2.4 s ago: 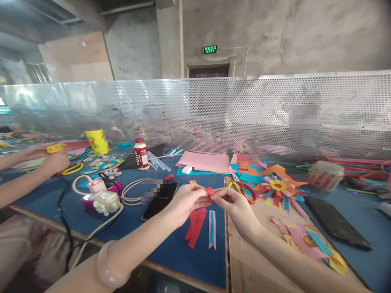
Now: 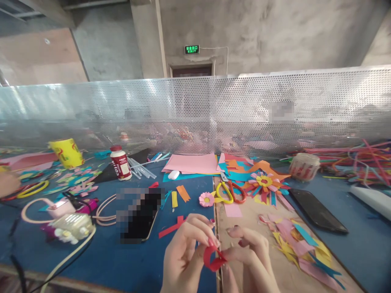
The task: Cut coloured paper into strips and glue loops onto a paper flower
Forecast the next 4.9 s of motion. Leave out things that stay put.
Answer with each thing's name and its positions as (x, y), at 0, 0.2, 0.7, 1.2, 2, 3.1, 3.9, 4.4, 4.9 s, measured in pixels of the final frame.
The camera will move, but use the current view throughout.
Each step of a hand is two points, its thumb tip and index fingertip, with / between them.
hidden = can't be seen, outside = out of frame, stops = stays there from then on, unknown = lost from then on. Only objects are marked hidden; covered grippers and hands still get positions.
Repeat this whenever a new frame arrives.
red paper loop: (214, 259) (214, 257) (214, 234) (213, 238) (220, 248) (223, 234) (224, 233) (233, 241) (244, 243)
left hand: (211, 245)/(212, 252) (211, 244)/(211, 251) (212, 229)/(207, 229) (211, 230)/(208, 234) (223, 249)/(226, 236) (225, 248)/(225, 258) (223, 245)/(222, 258) (231, 248)/(228, 266) (238, 249)/(237, 271)
right hand: (229, 256)/(223, 262) (228, 255)/(223, 258) (227, 242)/(221, 247) (223, 243)/(221, 256) (233, 252)/(228, 267) (232, 245)/(228, 253) (231, 244)/(229, 252) (241, 253)/(239, 266) unknown

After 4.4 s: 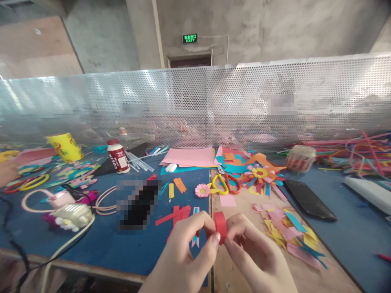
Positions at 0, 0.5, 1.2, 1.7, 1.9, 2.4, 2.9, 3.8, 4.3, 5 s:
red paper loop: (220, 226) (230, 227) (230, 220) (231, 221) (231, 221) (230, 221) (231, 222) (231, 225) (231, 224) (162, 176)
left hand: (217, 232)/(214, 248) (223, 233)/(221, 252) (225, 236)/(223, 247) (226, 237)/(223, 249) (225, 237)/(223, 247) (223, 237)/(221, 246) (222, 238)/(220, 246) (219, 233)/(220, 244) (206, 226)/(212, 229) (160, 236)/(164, 240)

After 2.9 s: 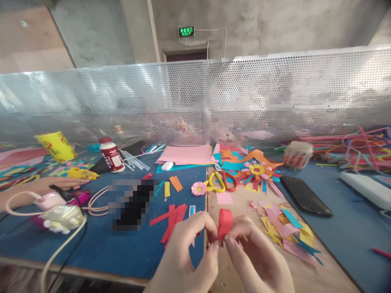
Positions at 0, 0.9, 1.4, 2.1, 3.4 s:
red paper loop: (225, 223) (226, 226) (226, 225) (157, 174) hidden
left hand: (216, 240)/(214, 249) (212, 235)/(213, 247) (199, 228)/(205, 230) (151, 239)/(156, 243) unknown
right hand: (229, 235)/(225, 249) (229, 237)/(227, 253) (230, 236)/(230, 251) (156, 173)/(161, 175) (93, 167)/(102, 166)

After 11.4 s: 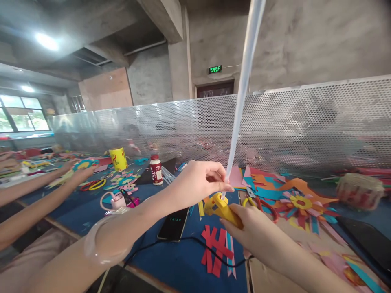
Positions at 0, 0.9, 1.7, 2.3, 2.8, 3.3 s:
yellow hot glue gun: (221, 208) (234, 224) (234, 221) (236, 221) (240, 221) (246, 220)
translucent glue stick: (243, 90) (317, 210) (311, 194) (310, 191) (307, 199) (314, 190)
left hand: (232, 187)/(227, 186) (251, 203)/(251, 210) (252, 199)/(255, 207) (265, 207)/(264, 208) (269, 215)/(266, 212) (281, 208)/(272, 209)
right hand: (225, 217)/(233, 226) (231, 231)/(236, 241) (234, 231)/(243, 242) (240, 236)/(255, 252) (245, 240)/(261, 259) (251, 236)/(264, 255)

